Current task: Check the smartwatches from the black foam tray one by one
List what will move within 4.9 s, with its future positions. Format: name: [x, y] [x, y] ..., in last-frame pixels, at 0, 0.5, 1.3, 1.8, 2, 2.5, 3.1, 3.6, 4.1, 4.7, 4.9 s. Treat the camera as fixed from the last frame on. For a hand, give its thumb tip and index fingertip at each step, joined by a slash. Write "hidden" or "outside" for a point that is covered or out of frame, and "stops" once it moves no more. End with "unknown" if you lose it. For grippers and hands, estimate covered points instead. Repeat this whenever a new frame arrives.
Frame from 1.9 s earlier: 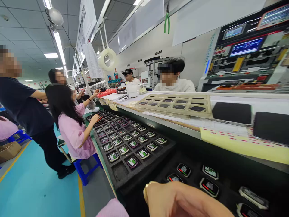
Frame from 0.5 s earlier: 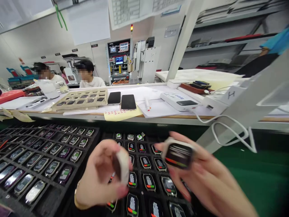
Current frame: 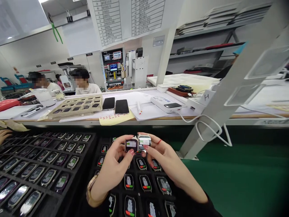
silver smartwatch body: [131, 145] [130, 144] [129, 142] [127, 141] [127, 142] [129, 143] [129, 143] [117, 141] [105, 138] [105, 141] [105, 141]
silver smartwatch body: [144, 142] [143, 143] [143, 143] [141, 142] [141, 142] [141, 143] [141, 143] [150, 143] [148, 138] hidden hidden
left hand: [133, 150]/[132, 138] [128, 144]/[131, 136] [131, 145]/[130, 135] [130, 145]/[127, 134] [131, 145]/[127, 135] [131, 146]/[129, 136] [132, 145]/[130, 138] [122, 144]/[119, 131] [109, 137]/[107, 134] [127, 142]/[126, 135] [134, 149]/[135, 141]
right hand: [142, 142]/[137, 134] [147, 137]/[138, 134] [147, 138]/[137, 136] [141, 144]/[135, 135] [139, 146]/[134, 134] [139, 146]/[134, 135] [140, 145]/[134, 136] [149, 148]/[146, 131] [143, 138]/[144, 135] [137, 136]/[137, 134] [134, 136]/[135, 134]

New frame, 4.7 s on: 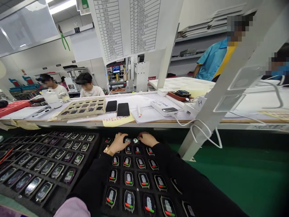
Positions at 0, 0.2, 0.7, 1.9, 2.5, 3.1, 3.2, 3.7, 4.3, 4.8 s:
silver smartwatch body with yellow-edged battery: [136, 140] [136, 141] [136, 141] [124, 171] [125, 172] [122, 172] [122, 172] [120, 172] [120, 173] [120, 175]
left hand: [129, 142]/[128, 135] [134, 149]/[136, 142] [128, 167]/[130, 158] [126, 176]/[123, 159] [122, 176]/[127, 167] [125, 182]/[120, 160] [125, 182]/[120, 159] [124, 181]/[118, 159] [123, 182]/[120, 161] [123, 185]/[120, 162]
right hand: [137, 137]/[138, 135] [135, 137]/[136, 135] [134, 138]/[135, 137] [129, 166]/[128, 164] [128, 168]/[126, 164] [127, 174]/[125, 175] [128, 174]/[124, 175] [126, 171]/[123, 174] [125, 175]/[120, 177] [126, 176]/[122, 178]

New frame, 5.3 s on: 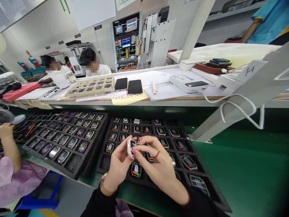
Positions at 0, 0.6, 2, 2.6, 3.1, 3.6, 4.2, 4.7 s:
silver smartwatch body with yellow-edged battery: [131, 147] [130, 148] [130, 150] [132, 151] [133, 151] [134, 152] stops
left hand: [134, 156]/[131, 136] [133, 156]/[130, 137] [129, 151]/[132, 140] [132, 155]/[133, 140] [132, 157]/[133, 141] [135, 160]/[133, 141] [133, 158]/[133, 141] [134, 162]/[134, 142]
right hand: [136, 149]/[132, 149] [137, 151]/[131, 152] [139, 156]/[127, 148] [145, 148]/[133, 150] [138, 148]/[134, 151] [137, 149]/[136, 150] [141, 148]/[138, 148] [141, 150]/[138, 151]

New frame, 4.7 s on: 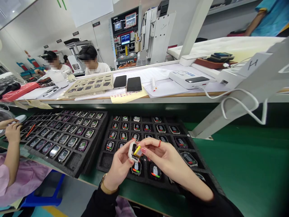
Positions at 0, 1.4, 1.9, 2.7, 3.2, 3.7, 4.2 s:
silver smartwatch body with yellow-edged battery: [133, 151] [132, 151] [135, 156] [133, 156] [127, 148] [117, 150] [112, 150]
left hand: [133, 160]/[133, 140] [135, 160]/[135, 139] [140, 165]/[138, 145] [135, 164]/[135, 145] [132, 154]/[127, 139] [122, 154]/[118, 142] [117, 155]/[114, 143]
right hand: [140, 148]/[137, 149] [136, 153]/[136, 156] [132, 159]/[142, 155] [131, 154]/[139, 155] [137, 158]/[127, 152] [135, 119]/[136, 118] [132, 116]/[133, 114]

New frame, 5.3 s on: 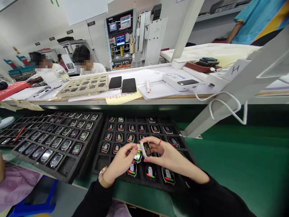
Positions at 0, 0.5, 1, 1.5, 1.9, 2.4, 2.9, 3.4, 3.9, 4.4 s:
silver smartwatch body with yellow-edged battery: [146, 149] [153, 148] [158, 149] [159, 150] [154, 152] [143, 158] [141, 156] [140, 153] [138, 156] [136, 155]
left hand: [139, 147]/[143, 148] [140, 153]/[141, 147] [144, 165]/[141, 147] [146, 166]/[143, 150] [148, 162]/[141, 138] [149, 170]/[142, 147] [145, 164]/[143, 148] [139, 156]/[143, 149] [137, 162]/[143, 150] [140, 168]/[136, 146]
right hand: [143, 159]/[141, 143] [155, 146]/[147, 147] [162, 147]/[152, 146] [162, 148]/[152, 147] [153, 153]/[147, 146] [145, 166]/[139, 151] [148, 166]/[145, 159] [146, 155]/[143, 153] [143, 156]/[142, 156] [148, 153]/[141, 146]

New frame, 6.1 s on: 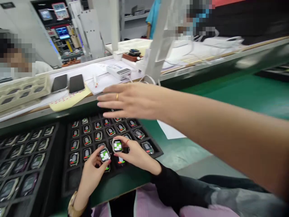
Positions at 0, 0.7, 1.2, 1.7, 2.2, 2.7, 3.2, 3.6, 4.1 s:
silver smartwatch body with yellow-edged battery: [117, 146] [117, 146] [114, 148] [111, 156] [106, 162] [103, 161] [110, 165] [99, 165] [98, 163]
silver smartwatch body with yellow-edged battery: [105, 155] [111, 155] [107, 155] [107, 155] [107, 155] [107, 155] [107, 155] [107, 155] [110, 156]
left hand: [110, 159]/[104, 146] [113, 160]/[112, 147] [113, 165]/[105, 141] [112, 163]/[108, 144] [108, 169]/[110, 152] [105, 168]/[108, 150] [112, 187]/[109, 156] [105, 178]/[101, 156] [104, 169]/[98, 154]
right hand: [117, 154]/[113, 140] [115, 153]/[113, 140] [113, 156]/[109, 141] [115, 160]/[105, 147] [109, 161]/[108, 155] [106, 158]/[109, 156] [110, 160]/[110, 155] [111, 154]/[108, 148] [111, 161]/[106, 152]

